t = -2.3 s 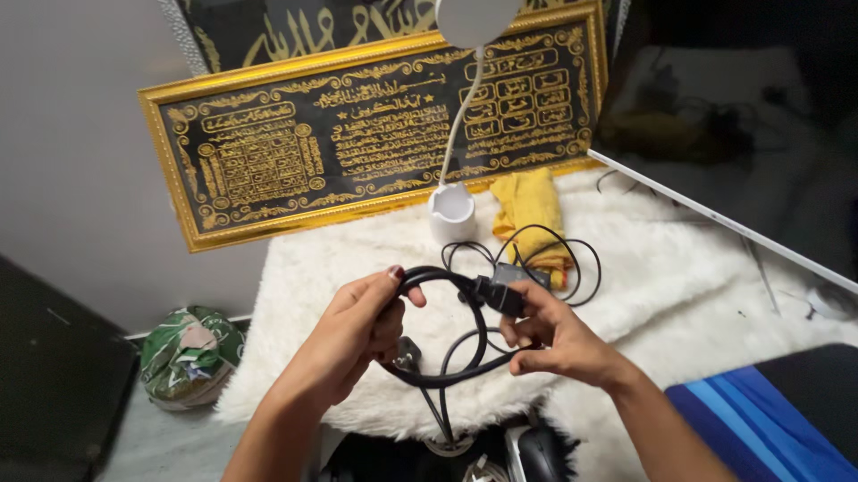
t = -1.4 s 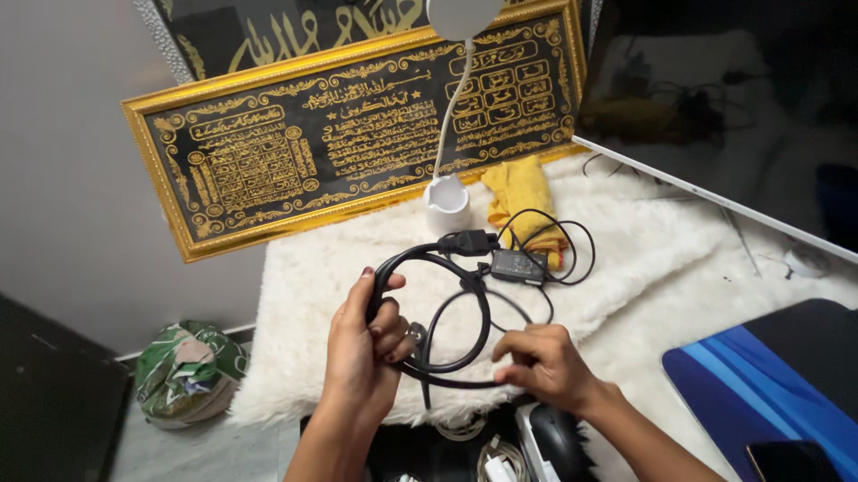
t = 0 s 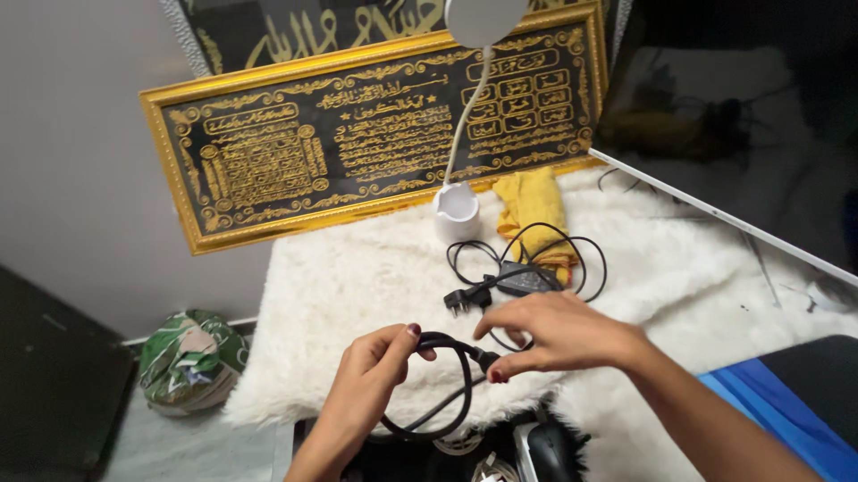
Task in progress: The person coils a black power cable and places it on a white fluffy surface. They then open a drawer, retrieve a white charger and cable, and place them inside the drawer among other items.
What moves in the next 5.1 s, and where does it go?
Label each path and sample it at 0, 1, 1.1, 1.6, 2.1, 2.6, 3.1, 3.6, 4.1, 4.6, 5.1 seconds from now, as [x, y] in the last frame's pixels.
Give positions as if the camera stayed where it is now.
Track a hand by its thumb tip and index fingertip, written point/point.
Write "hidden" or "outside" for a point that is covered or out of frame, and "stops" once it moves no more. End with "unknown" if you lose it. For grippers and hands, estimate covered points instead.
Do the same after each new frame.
thick black power cable: [456, 361] [503, 363] [501, 363] [533, 370] [545, 359] [542, 351] [548, 351] [546, 364] [536, 366] [466, 335] [491, 351]
left hand: [412, 329]/[429, 360] [445, 335]/[483, 341] [444, 336]/[479, 339] [476, 348]/[502, 331] [523, 334]/[531, 321] [520, 320]/[526, 307] [525, 329]/[540, 326] [529, 341]/[537, 365] [516, 336]/[517, 366] [402, 283]/[406, 311] [442, 297]/[448, 318]
right hand: [500, 375]/[494, 340] [538, 340]/[530, 333] [532, 338]/[524, 319] [559, 386]/[563, 314] [556, 367]/[569, 323] [559, 356]/[552, 332] [592, 329]/[571, 339] [574, 333]/[563, 345] [560, 329]/[551, 335] [603, 449]/[626, 410] [595, 375]/[600, 366]

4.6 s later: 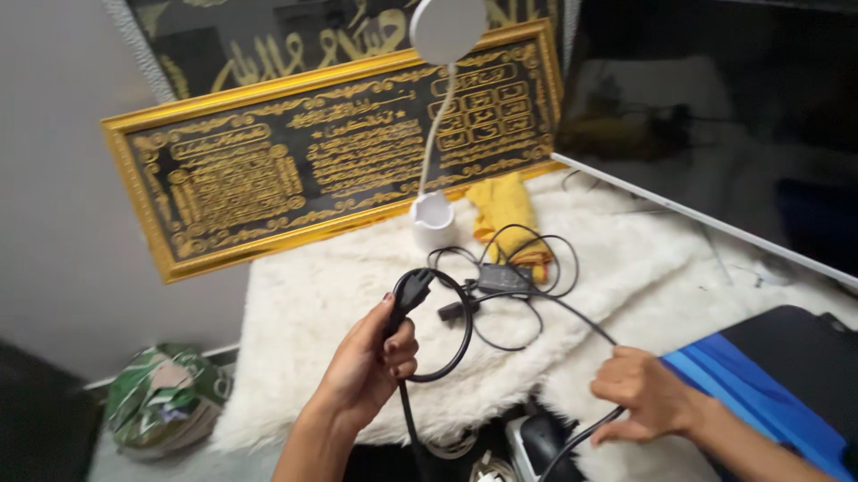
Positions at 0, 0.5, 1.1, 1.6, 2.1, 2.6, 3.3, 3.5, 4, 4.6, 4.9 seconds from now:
thick black power cable: [453, 341] [478, 355] [497, 363] [496, 418] [478, 370] [475, 370] [477, 361] [482, 356] [482, 361] [446, 356] [423, 350]
left hand: [387, 295]/[393, 323] [427, 306]/[434, 326] [439, 306]/[448, 328] [454, 412]/[462, 423] [480, 429]/[482, 400] [476, 381]/[458, 346] [469, 357]/[454, 330] [496, 377]/[477, 334] [495, 390]/[479, 346] [438, 359]/[425, 335] [393, 315]/[396, 317]
right hand: [594, 438]/[611, 398] [579, 369]/[582, 360] outside [558, 361]/[590, 347] [541, 321]/[546, 326] [531, 393]/[517, 388] [531, 394]/[524, 403] [531, 390]/[520, 402] [539, 391]/[521, 396] [486, 415]/[467, 369] [465, 406]/[438, 362]

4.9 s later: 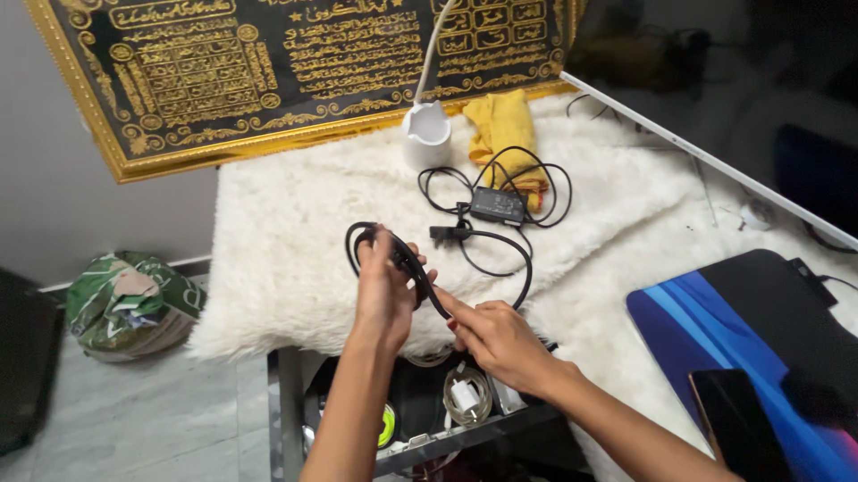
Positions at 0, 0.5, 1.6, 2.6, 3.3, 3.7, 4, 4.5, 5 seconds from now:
thick black power cable: [416, 272] [413, 272] [425, 249] [461, 255] [462, 266] [469, 266] [473, 267] [459, 237] [407, 255]
left hand: [384, 236]/[386, 238] [387, 241]/[389, 233] [413, 223]/[424, 226] [438, 252]/[468, 222] [419, 242]/[450, 239] [433, 257]/[458, 236] [447, 241]/[463, 238] [410, 210]/[440, 205] [345, 203]/[385, 207]
right hand: [457, 325]/[433, 282] [463, 346]/[471, 350] [527, 310]/[511, 323] [518, 239]/[461, 245] [490, 258]/[485, 223] [493, 250]/[489, 220] [495, 247]/[488, 220] [497, 277]/[476, 268] [486, 311]/[501, 313]

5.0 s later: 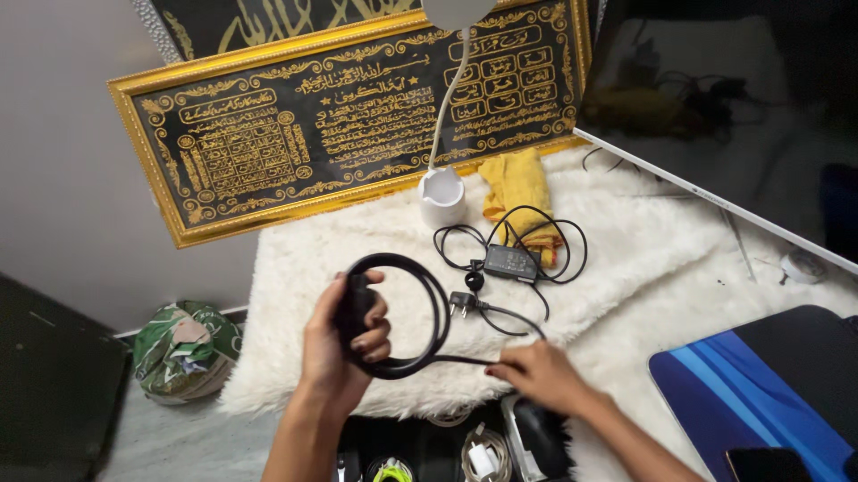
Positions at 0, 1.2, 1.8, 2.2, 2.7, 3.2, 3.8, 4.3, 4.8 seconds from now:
thick black power cable: [405, 319] [452, 358] [502, 369] [500, 400] [505, 340] [506, 345] [500, 382] [498, 385] [490, 393]
left hand: [338, 276]/[378, 278] [396, 311]/[428, 327] [473, 341]/[497, 366] [479, 346]/[511, 377] [446, 325]/[486, 326] [450, 317]/[490, 326] [474, 331]/[503, 361] [474, 327]/[509, 359] [473, 337]/[499, 360]
right hand: [491, 374]/[508, 375] [565, 261]/[558, 225] [558, 274]/[544, 255] [491, 334]/[470, 335] [465, 396]/[452, 399] [467, 388]/[461, 384] [504, 333]/[495, 329] [504, 328]/[498, 327] [493, 328]/[491, 333]

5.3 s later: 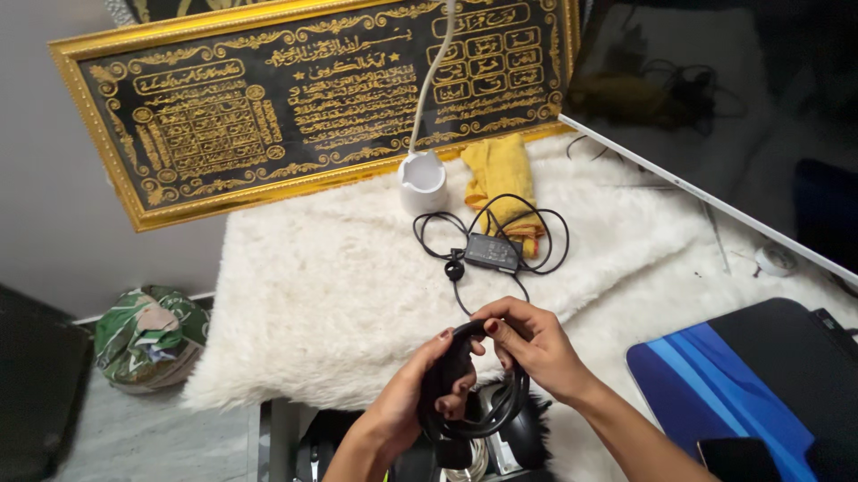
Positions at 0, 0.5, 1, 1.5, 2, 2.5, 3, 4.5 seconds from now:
thick black power cable: [472, 383] [486, 376] [452, 314] [480, 344] [480, 347] [482, 346] [479, 353] [464, 379]
left hand: [444, 332]/[476, 352] [462, 331]/[486, 347] [399, 290]/[429, 290] [430, 315]/[460, 319] [439, 321]/[447, 328] [426, 324]/[454, 333] [415, 323]/[451, 343] [410, 345]/[434, 349]
right hand: [489, 324]/[474, 321] [497, 324]/[481, 315] [506, 377]/[503, 365] [555, 330]/[505, 342] [513, 349]/[510, 336] [516, 340]/[514, 320] [522, 340]/[508, 325] [487, 392]/[475, 364]

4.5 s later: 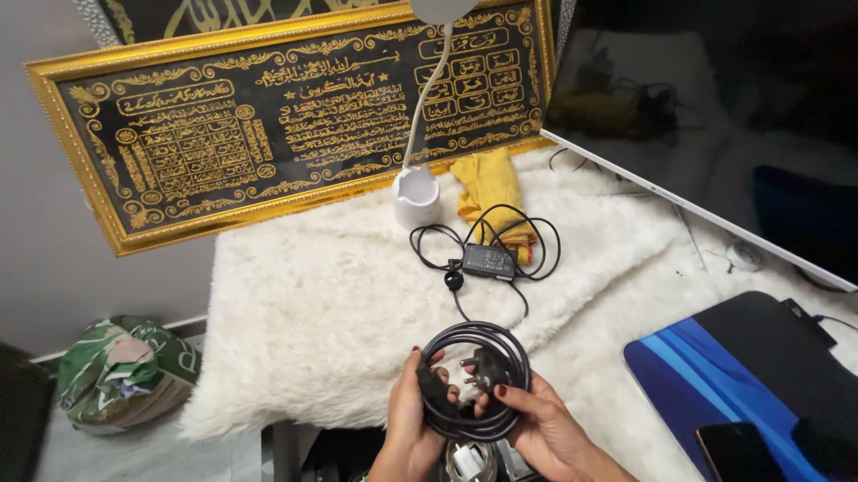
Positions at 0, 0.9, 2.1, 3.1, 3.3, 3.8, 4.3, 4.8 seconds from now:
thick black power cable: [473, 380] [475, 382] [464, 394] [480, 405] [481, 409] [479, 410] [477, 405] [488, 390]
left hand: [416, 351]/[440, 354] [410, 363]/[428, 350] [430, 389]/[416, 362] [452, 376]/[445, 351] [456, 387]/[453, 354] [473, 397]/[466, 355] [471, 373]/[450, 344] [489, 358]/[475, 332]
right hand: [499, 389]/[484, 364] [500, 372]/[491, 363] [503, 366]/[483, 358] [507, 359]/[481, 356] [504, 363]/[482, 360] [496, 362]/[472, 356] [513, 379]/[496, 351] [520, 360]/[511, 338]

